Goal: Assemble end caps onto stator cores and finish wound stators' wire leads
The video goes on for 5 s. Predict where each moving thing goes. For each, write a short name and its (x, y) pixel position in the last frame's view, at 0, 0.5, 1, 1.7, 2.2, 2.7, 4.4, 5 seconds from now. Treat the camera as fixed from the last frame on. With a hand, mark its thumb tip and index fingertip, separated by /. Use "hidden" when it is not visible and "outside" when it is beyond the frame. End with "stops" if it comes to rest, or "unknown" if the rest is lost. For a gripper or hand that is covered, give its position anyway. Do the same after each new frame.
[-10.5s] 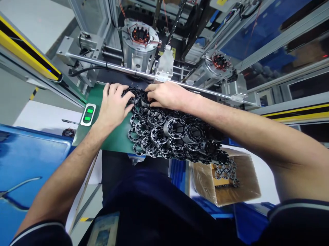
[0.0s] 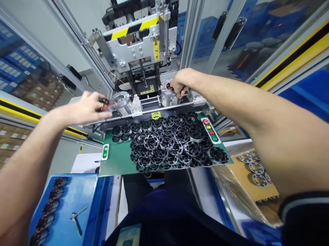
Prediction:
copper-wound stator: (104, 104) (114, 157) (112, 156) (110, 153) stops
copper-wound stator: hidden (123, 102) (120, 152) stops
steel stator core with black end caps: hidden hidden hidden (133, 156) (144, 152) (143, 186) (123, 170) (119, 171)
steel stator core with black end caps: hidden hidden hidden (170, 140) (179, 137) (174, 155) (171, 80) (171, 87)
left hand: (112, 114)/(101, 113) (119, 161)/(114, 161) (119, 160)/(113, 153) (134, 161)/(126, 154) (148, 162)/(142, 160) (149, 208)/(137, 200) (118, 167)/(118, 157) (95, 172)/(115, 153)

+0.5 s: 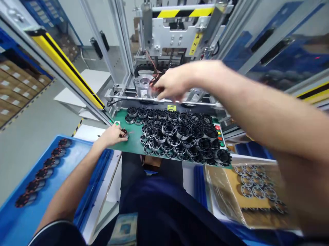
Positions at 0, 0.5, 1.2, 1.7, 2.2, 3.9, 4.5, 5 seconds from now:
copper-wound stator: (156, 81) (131, 131) stops
steel stator core with black end caps: hidden hidden (149, 134) (168, 131) (170, 155) (144, 141) (142, 139) (141, 150)
steel stator core with black end caps: hidden hidden (183, 132) (198, 130) (195, 142) (199, 77) (198, 83) (200, 84)
left hand: (128, 138)/(122, 137) (127, 137)/(123, 129) (149, 139)/(143, 131) (171, 140)/(164, 137) (174, 172)/(163, 164) (139, 138)/(137, 130) (129, 131)/(140, 124) (131, 140)/(149, 139)
right hand: (156, 98)/(162, 90) (126, 142)/(125, 135) (189, 140)/(188, 132) (196, 141)/(201, 126) (220, 151)/(193, 127) (201, 79)/(203, 72) (183, 95)/(187, 84) (141, 154)/(134, 151)

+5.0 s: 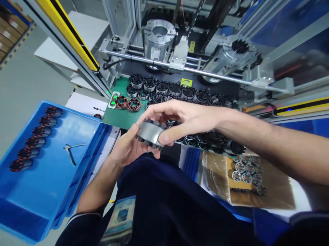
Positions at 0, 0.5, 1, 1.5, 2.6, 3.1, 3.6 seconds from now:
steel stator core with black end caps: (151, 133) (160, 1) (158, 14) (158, 16) hidden (159, 21) (159, 21)
left hand: (135, 116)/(158, 117) (132, 114)/(118, 104) (131, 111)/(115, 103) (131, 110)/(115, 102) (132, 108)/(110, 100) (128, 110)/(119, 119) (127, 111)/(121, 117)
right hand: (151, 139)/(139, 132) (161, 23)/outside (159, 36)/(157, 12) (159, 37)/(156, 14) outside/(137, 8) (213, 25)/(218, 20) (292, 17)/(277, 22)

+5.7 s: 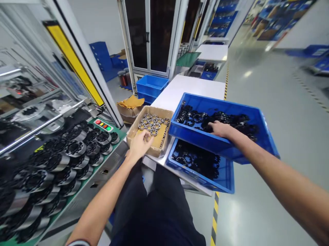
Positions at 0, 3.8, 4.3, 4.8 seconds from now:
slotted steel stator core: hidden hidden (128, 191) (132, 197)
slotted steel stator core: hidden hidden (130, 211) (132, 223)
stack of black plastic end caps: (208, 127) (141, 190) stops
right hand: (204, 130)/(206, 127) (133, 212)/(132, 183) (135, 205)/(131, 186) (133, 209)/(130, 188)

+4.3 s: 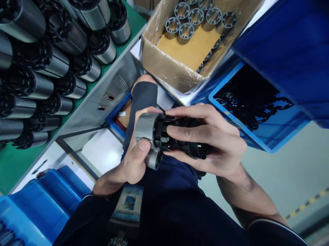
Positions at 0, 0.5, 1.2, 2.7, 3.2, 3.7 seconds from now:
slotted steel stator core: (148, 130) (152, 135) (136, 114) hidden hidden (119, 115)
slotted steel stator core: (153, 159) (152, 164) (153, 141) hidden hidden (143, 131)
stack of black plastic end caps: (185, 137) (185, 139) (184, 130) (166, 139) (164, 143) (164, 135)
left hand: (141, 140)/(152, 120) (138, 146)/(141, 126) (117, 110)/(150, 114) unknown
right hand: (162, 153)/(166, 131) (158, 157)/(161, 132) (174, 152)/(181, 119) (146, 158)/(152, 129) (145, 161)/(151, 131) (141, 148)/(151, 117)

